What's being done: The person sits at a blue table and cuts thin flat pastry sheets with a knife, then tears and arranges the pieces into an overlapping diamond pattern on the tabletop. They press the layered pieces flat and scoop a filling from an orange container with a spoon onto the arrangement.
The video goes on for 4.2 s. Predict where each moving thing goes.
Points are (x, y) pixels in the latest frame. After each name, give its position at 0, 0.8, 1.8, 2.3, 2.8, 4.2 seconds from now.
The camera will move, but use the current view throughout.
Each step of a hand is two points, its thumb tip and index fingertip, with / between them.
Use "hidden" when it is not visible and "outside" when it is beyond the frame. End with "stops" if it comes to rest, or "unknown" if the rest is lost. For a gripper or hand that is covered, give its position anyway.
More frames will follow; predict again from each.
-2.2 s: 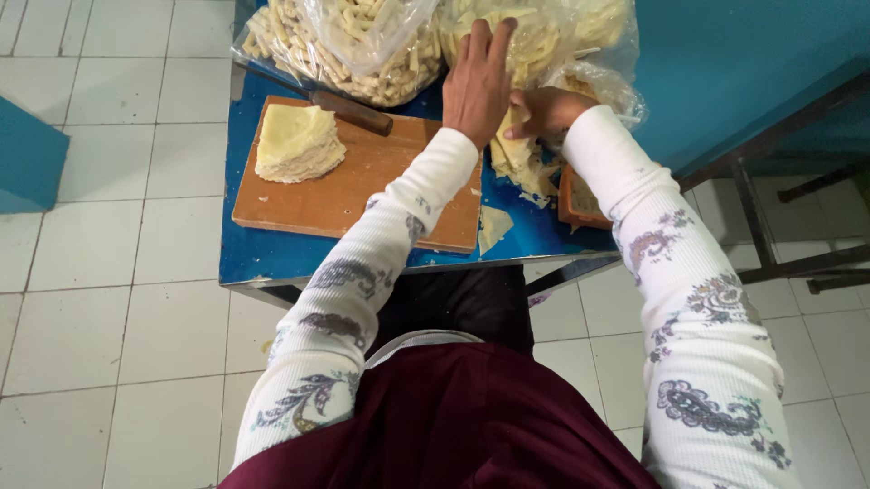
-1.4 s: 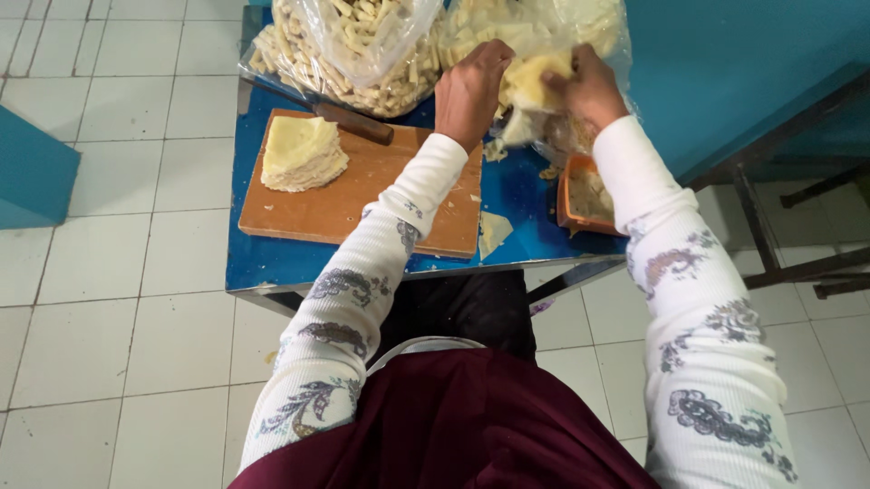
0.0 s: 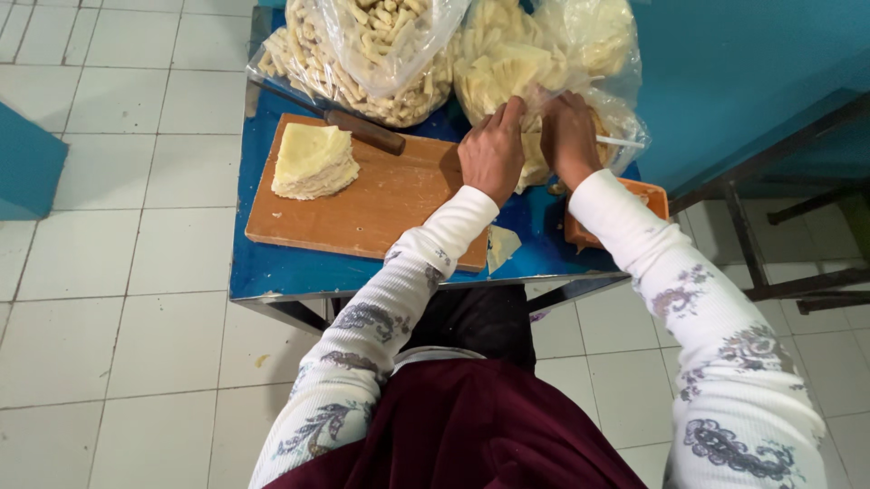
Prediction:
bunch of pastry offcuts: (534, 152) (534, 152) (561, 116) (507, 106) hidden hidden
left hand: (512, 123)/(516, 113) (515, 122)/(512, 102) (517, 80)/(515, 73) (501, 116)/(478, 88) (508, 127)/(512, 105) (501, 143)/(518, 122)
right hand: (543, 108)/(529, 74) (529, 116)/(517, 65) (549, 131)/(563, 103) (484, 118)/(504, 81) (541, 111)/(533, 65) (522, 100)/(518, 81)

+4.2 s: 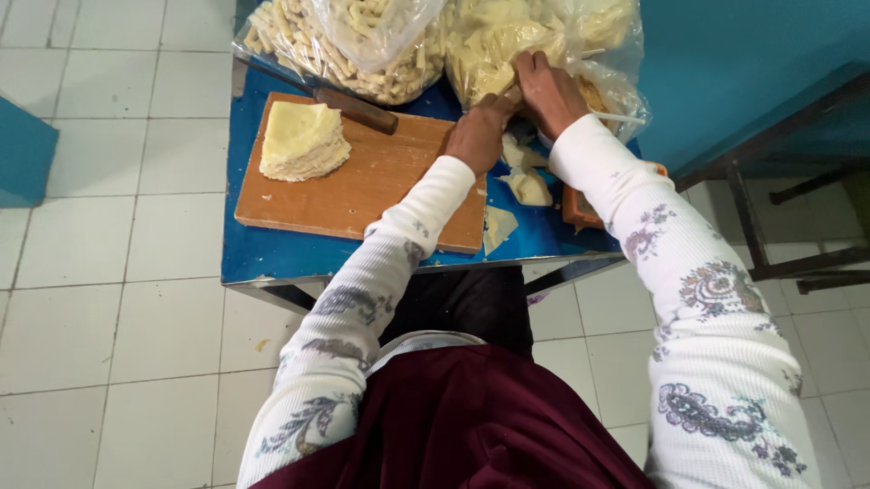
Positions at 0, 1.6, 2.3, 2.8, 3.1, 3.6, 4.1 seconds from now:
empty clear plastic bag: hidden outside (610, 137) outside (591, 18) (595, 27) (595, 27)
left hand: (498, 122)/(516, 100) (499, 139)/(518, 114) (521, 151)/(532, 105) (397, 211)/(375, 167) (322, 231)/(306, 201) (307, 248)/(295, 225) (298, 204)/(246, 157)
right hand: (520, 77)/(516, 56) outside (549, 165)/(531, 139) outside (560, 35)/(557, 51) (581, 47)/(576, 46) (535, 193)/(523, 177)

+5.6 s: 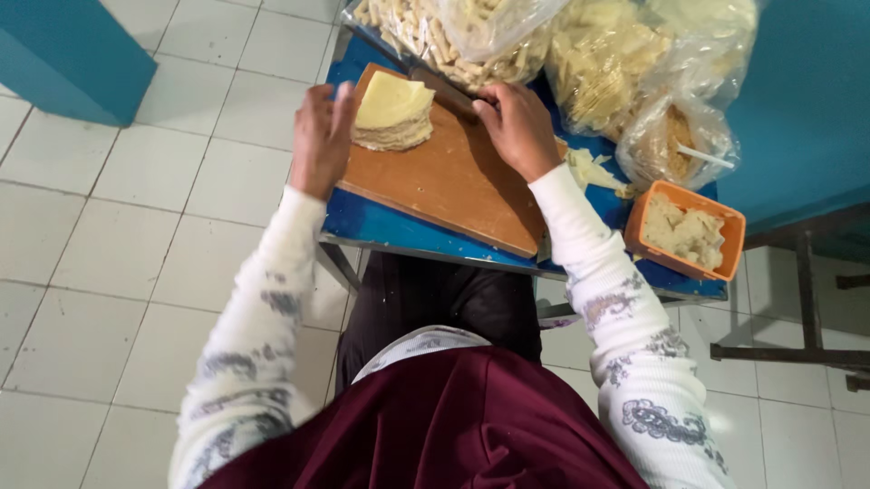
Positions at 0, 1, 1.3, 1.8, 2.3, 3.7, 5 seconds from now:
wooden cutting board: (442, 160) (441, 160) (431, 162) (370, 148) (327, 135) (341, 149) (332, 147)
wooden-handled knife: (419, 75) (419, 81) (458, 116) (388, 125) (352, 147) (340, 86) (340, 83)
stack of wedge-shaped pastry sheets: (391, 111) (347, 171) (395, 219) (290, 135) (240, 96) (328, 149) (353, 170)
thin torn pastry sheet: (548, 240) (548, 240) (548, 240) (548, 240) (548, 240) (548, 240) (579, 191)
small triangular pastry piece: hidden (571, 211) (571, 211) (571, 211) (571, 211) (571, 211) (599, 219)
left hand: (353, 91)/(340, 92) (351, 191)/(330, 162) (397, 234)/(371, 208) (292, 146)/(264, 122) (235, 100)/(220, 65) (302, 150)/(320, 132) (341, 158)/(339, 151)
right hand: (477, 105)/(485, 96) (452, 121)/(468, 104) (510, 143)/(516, 133) (440, 159)/(448, 152) (401, 204)/(403, 194) (385, 106)/(400, 103) (617, 192)/(595, 175)

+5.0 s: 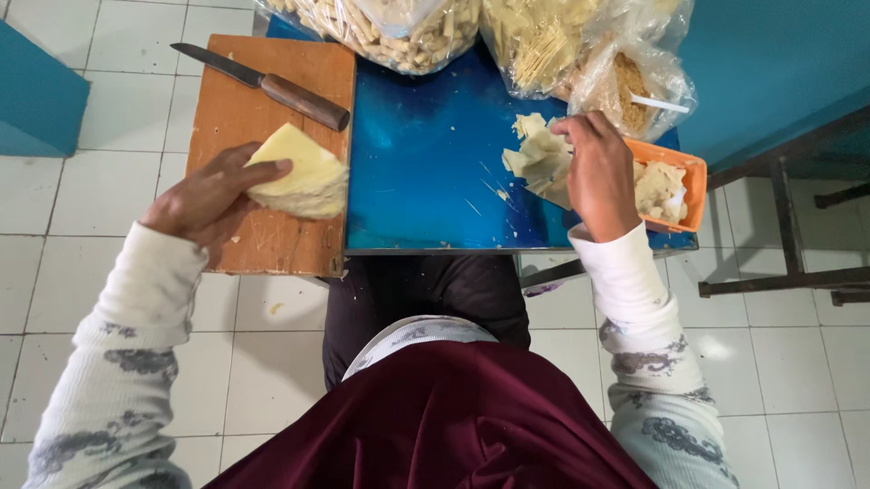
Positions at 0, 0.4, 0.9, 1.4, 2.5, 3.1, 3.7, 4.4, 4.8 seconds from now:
wooden-handled knife: (264, 82) (264, 82) (264, 82) (264, 82) (392, 81) (498, 188) (550, 229) (291, 94) (270, 104)
stack of wedge-shaped pastry sheets: (299, 173) (280, 183) (273, 184) stops
thin torn pastry sheet: (538, 158) (548, 139) (480, 184) (446, 184) (441, 185) (445, 193) (445, 193) (439, 211) (439, 205)
left hand: (282, 162)/(283, 153) (265, 168)/(252, 156) (457, 195)/(437, 162) (423, 169)/(413, 143) (402, 209)/(400, 182) (410, 187)/(431, 156) (416, 186)/(427, 157) (411, 182)/(408, 170) (407, 190)/(400, 163)
right hand: (580, 151)/(555, 137) (566, 129)/(564, 119) (526, 153)/(490, 150) (488, 125)/(479, 100) (432, 106)/(425, 94) (534, 212)/(523, 176) (590, 251)/(570, 230) (325, 121)/(315, 78) (347, 107)/(332, 87)

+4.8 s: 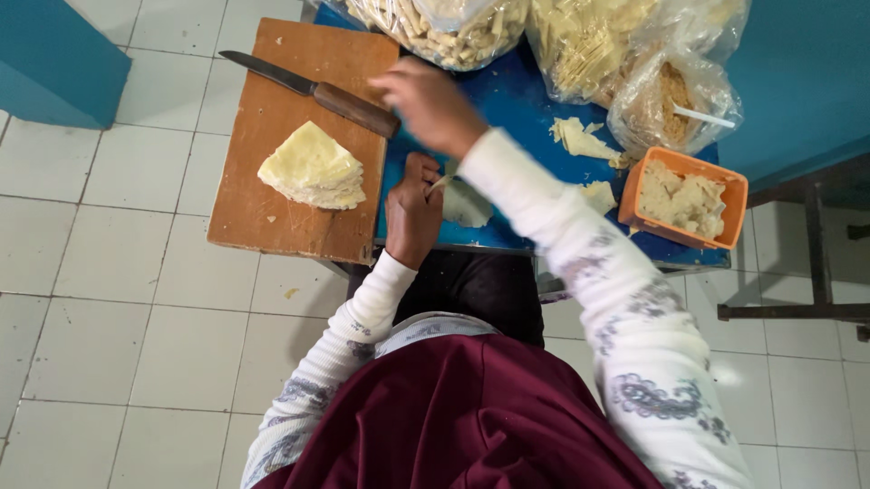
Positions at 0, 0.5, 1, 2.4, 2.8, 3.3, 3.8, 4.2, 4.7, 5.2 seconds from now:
white plastic spoon: (703, 117) (703, 117) (703, 117) (703, 117) (703, 117) (703, 117) (691, 120) (694, 112) (687, 128) (523, 194)
thin torn pastry sheet: (465, 204) (458, 209) (495, 171) (468, 202) (470, 200) (471, 201) (469, 201) (466, 202) (465, 203) (474, 203)
small ragged pastry piece: (496, 158) (507, 168) hidden (590, 169) stops
left hand: (434, 186)/(430, 159) (425, 197)/(428, 173) (475, 171)/(463, 142) (444, 212)/(421, 159) (460, 209)/(440, 158) (459, 211)/(443, 163) (445, 203)/(431, 164) (436, 209)/(416, 159) (435, 209)/(418, 159) (441, 199)/(425, 157)
right hand: (383, 99)/(370, 78) (520, 155)/(530, 152) (579, 152)/(556, 138) (630, 230)/(646, 212) (517, 202)/(480, 181) (521, 206)/(483, 181) (711, 124)/(723, 114) (725, 136)/(720, 136) (717, 150)/(716, 144) (559, 206)/(557, 200)

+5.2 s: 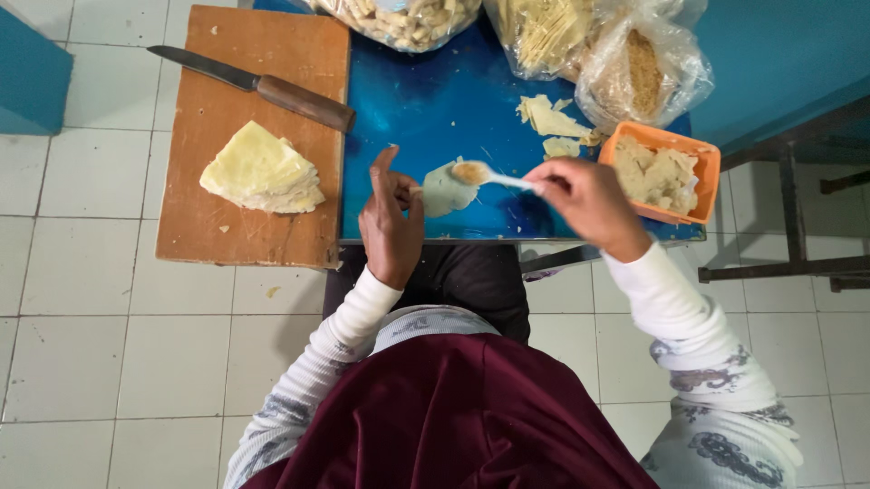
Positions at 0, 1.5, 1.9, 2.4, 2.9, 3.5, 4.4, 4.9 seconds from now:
white plastic spoon: (496, 178) (664, 101) stops
thin torn pastry sheet: (447, 190) (458, 185) (452, 187) (454, 177) stops
left hand: (412, 189)/(391, 146) (450, 215)/(447, 165) (453, 223)/(448, 169) (443, 208)/(451, 189) (449, 179)/(443, 170) (449, 191)/(444, 182) stops
right hand: (534, 187)/(532, 180) (501, 208)/(487, 186) (471, 210)/(464, 189) (465, 188)/(464, 184) (464, 190)/(459, 182) (454, 195)/(458, 183) (459, 184)/(456, 171) (464, 183)/(464, 161)

